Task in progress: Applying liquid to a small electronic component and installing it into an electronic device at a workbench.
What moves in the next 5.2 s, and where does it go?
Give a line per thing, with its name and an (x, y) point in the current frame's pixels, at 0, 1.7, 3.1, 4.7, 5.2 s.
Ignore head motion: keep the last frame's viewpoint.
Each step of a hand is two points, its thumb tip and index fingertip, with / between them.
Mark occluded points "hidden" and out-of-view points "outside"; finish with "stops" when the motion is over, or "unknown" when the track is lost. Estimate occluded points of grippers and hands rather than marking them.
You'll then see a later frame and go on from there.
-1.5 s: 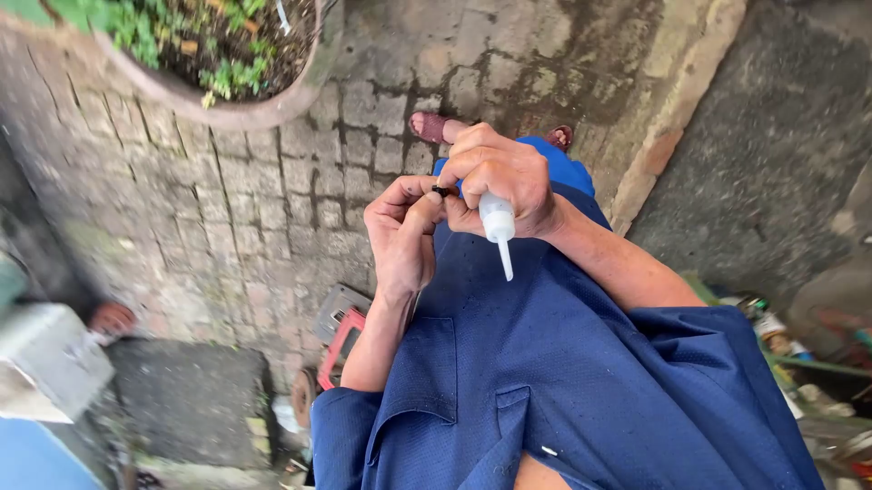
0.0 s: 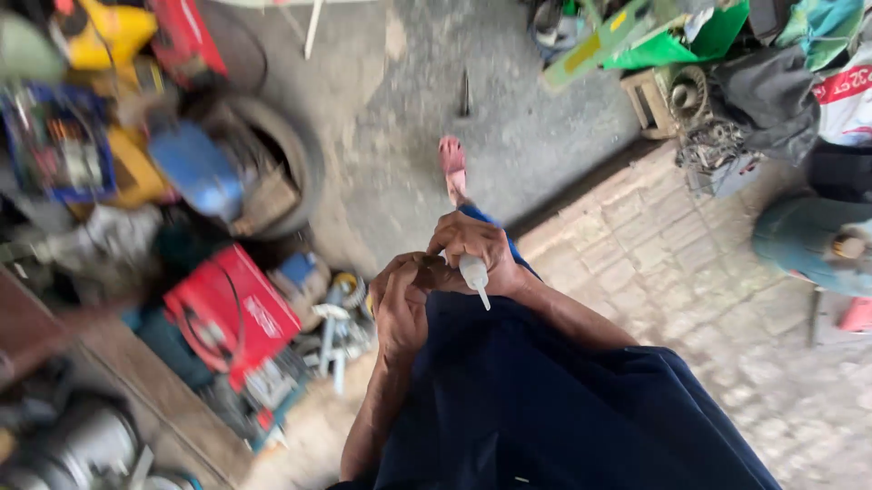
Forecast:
white glue bottle with thin nozzle: (473, 271) outside outside stops
left hand: (419, 259)/(428, 268) outside outside outside outside
right hand: (429, 263)/(451, 270) outside unknown

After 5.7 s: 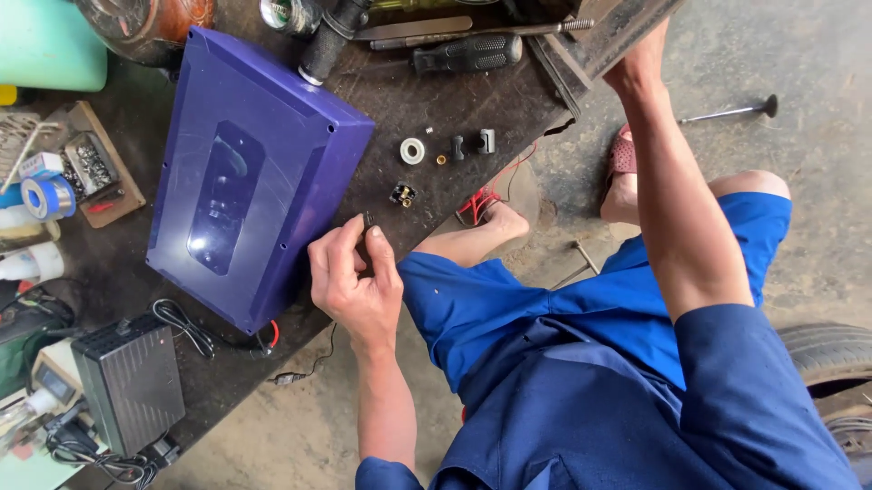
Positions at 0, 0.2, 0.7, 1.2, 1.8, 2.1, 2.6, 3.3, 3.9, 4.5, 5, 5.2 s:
small black plastic clip: (458, 147) (458, 147) (458, 147) (474, 138) (395, 235) (401, 249) (478, 309) (520, 320) (537, 329) (532, 347) stops
small black plastic housing: (486, 140) (486, 140) (486, 140) (486, 140) (499, 136) (511, 151) (511, 314) (550, 332) (578, 343) (569, 357) (573, 361) (577, 361)
left hand: (369, 227)/(364, 219) (373, 232)/(359, 216) (454, 176)/(467, 138) (463, 154)/(474, 128) (390, 251)/(400, 228) (395, 265)/(409, 233) (476, 319)/(491, 297) (521, 325)/(521, 320) (535, 341)/(534, 332) (534, 358)/(529, 344) (525, 362)/(523, 353) (527, 363)/(524, 349)
right hand: (608, 5)/(608, 3) (612, 69)/(610, 64) (507, 171)/(531, 119) (502, 141)/(501, 118) (488, 147)/(481, 111) (495, 165)/(498, 139) (500, 319)/(507, 300) (538, 334)/(548, 323) (561, 347)/(571, 337) (562, 362)/(568, 350) (567, 366)/(574, 349) (571, 366)/(578, 351)

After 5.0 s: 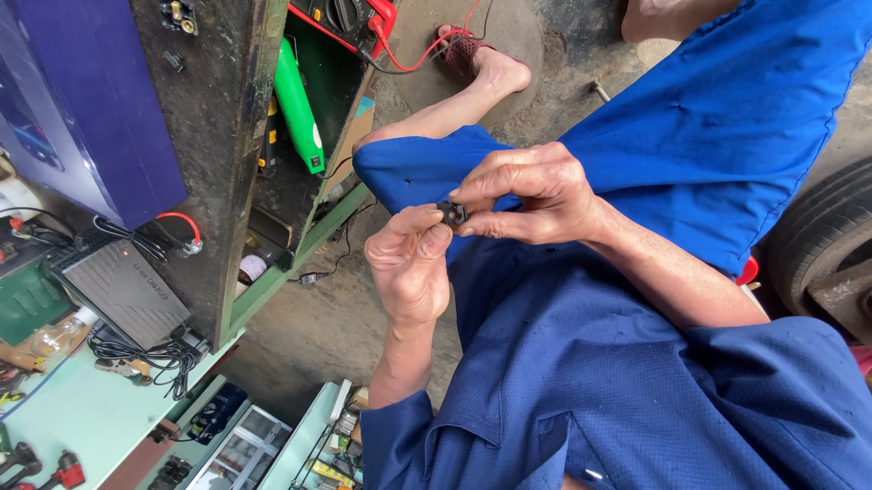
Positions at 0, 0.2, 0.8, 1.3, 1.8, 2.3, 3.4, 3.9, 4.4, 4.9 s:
right hand: (457, 223)/(456, 200) (460, 222)/(458, 201) (463, 221)/(459, 201) (468, 226)/(467, 206) (470, 227)/(473, 210) (468, 225)/(469, 215) (462, 233)/(459, 221) (467, 212)/(464, 210) stops

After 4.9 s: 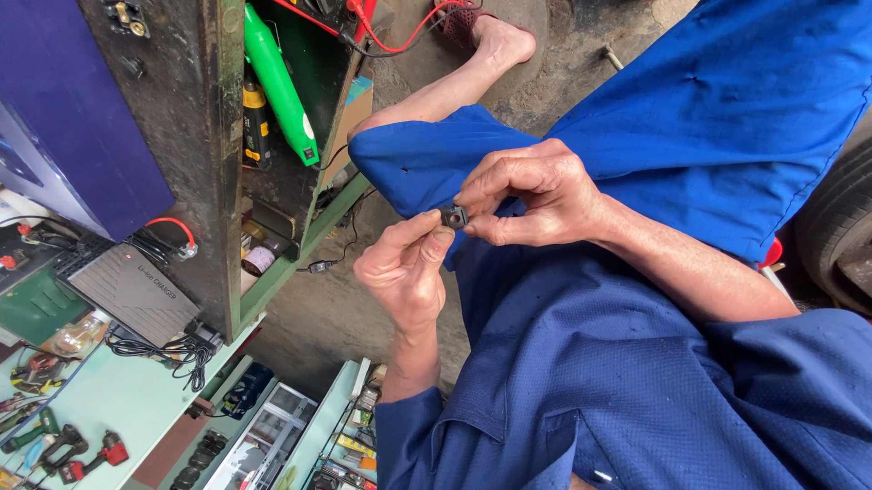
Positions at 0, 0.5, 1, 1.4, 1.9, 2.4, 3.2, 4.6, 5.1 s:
small black plastic clip: (448, 215) (450, 217) (449, 219) (452, 218) (468, 208) (472, 204) (448, 214) (441, 217) (343, 202)
small black plastic housing: (458, 218) (460, 220) (457, 223) (463, 218) (469, 212) (477, 206) (454, 212) (447, 212) (345, 200)
left hand: (444, 230)/(433, 216) (446, 233)/(437, 221) (448, 235)/(434, 219) (459, 236)/(447, 219) (460, 225)/(450, 207) (452, 215)/(464, 199) (451, 217)/(453, 195) (443, 215)/(443, 195) (345, 208)/(324, 192)
right hand: (462, 224)/(456, 205) (463, 224)/(456, 209) (459, 230)/(455, 217) (470, 233)/(459, 214) (482, 206)/(458, 203) (485, 201)/(448, 210) (468, 191)/(461, 222) (460, 189)/(447, 225) (447, 161)/(421, 171)

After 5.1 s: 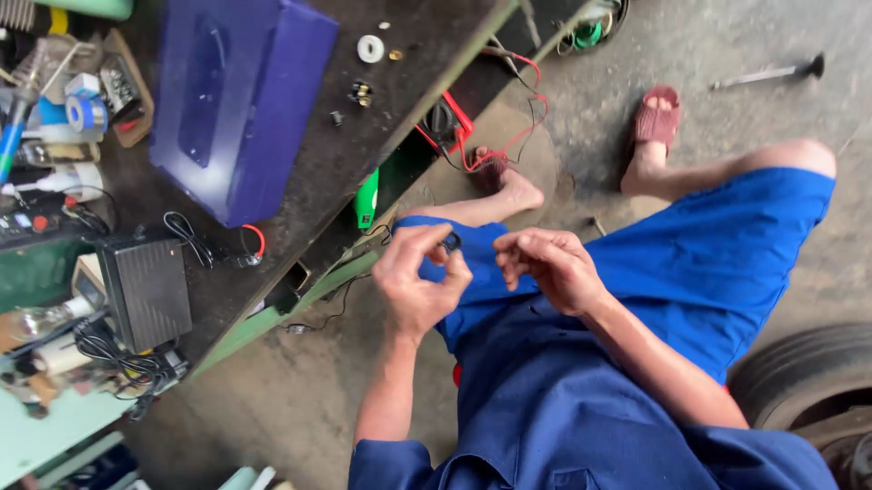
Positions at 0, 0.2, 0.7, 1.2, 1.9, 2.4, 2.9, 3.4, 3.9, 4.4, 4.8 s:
white glue bottle with thin nozzle: (68, 180) (68, 180) (68, 180) (66, 179) (62, 179) (169, 209) (297, 245) (452, 288) (499, 275) (524, 258) (526, 254)
small black plastic clip: (450, 242) (379, 200) (329, 146) stops
small black plastic housing: (454, 241) (384, 198) (340, 152) stops
slim white nozzle cap: (25, 188) (25, 188) hidden hidden hidden hidden hidden (379, 304) (366, 275) (130, 194) (164, 186)
left hand: (451, 246)/(448, 229) (388, 207)/(375, 189) (338, 163)/(312, 137) (266, 279)/(244, 268) (38, 190)/(57, 198) unknown
right hand: (517, 242)/(491, 245) (467, 229)/(450, 220) (478, 216)/(473, 217) (505, 241)/(509, 248) (527, 202)/(534, 215) (515, 202)/(520, 210) (471, 237)/(473, 230) (452, 306)/(440, 275) (489, 294)/(483, 267) (518, 283)/(509, 247) (520, 276)/(527, 240)

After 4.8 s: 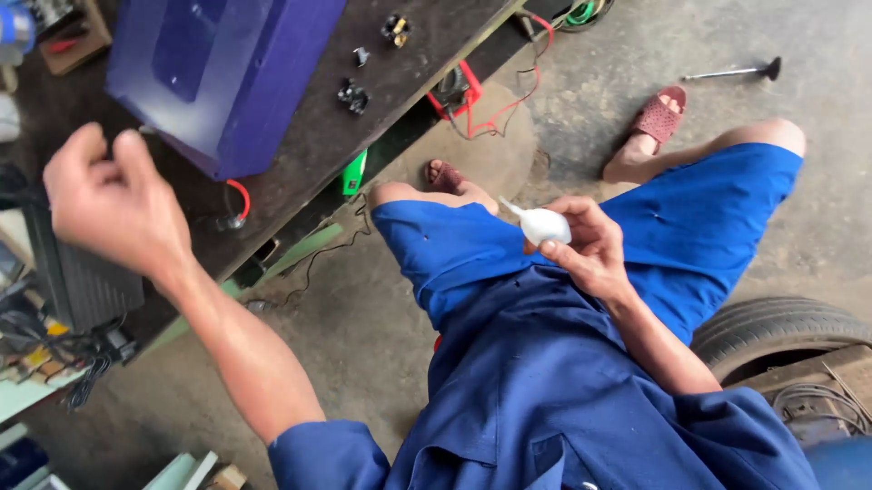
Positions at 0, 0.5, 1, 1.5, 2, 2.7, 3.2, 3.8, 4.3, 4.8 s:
white glue bottle with thin nozzle: (544, 227) (594, 201) (603, 205) (608, 229) (632, 267) (641, 274) (642, 287) (649, 291) stops
small black plastic clip: (347, 93) (347, 93) (340, 95) (425, 213) (489, 254) (514, 256) (524, 260) stops
left hand: (126, 145)/(131, 141) (326, 123)/(339, 75) (333, 108)/(340, 78) (428, 220)/(423, 196) (493, 263)/(489, 240) (516, 269)/(518, 241) (524, 271)/(527, 245) stops
right hand: (543, 248)/(549, 213) (605, 228)/(600, 188) (617, 216)/(603, 171) (616, 248)/(604, 207) (636, 289)/(644, 248) (636, 294)/(659, 258) (633, 295)/(655, 265) stops

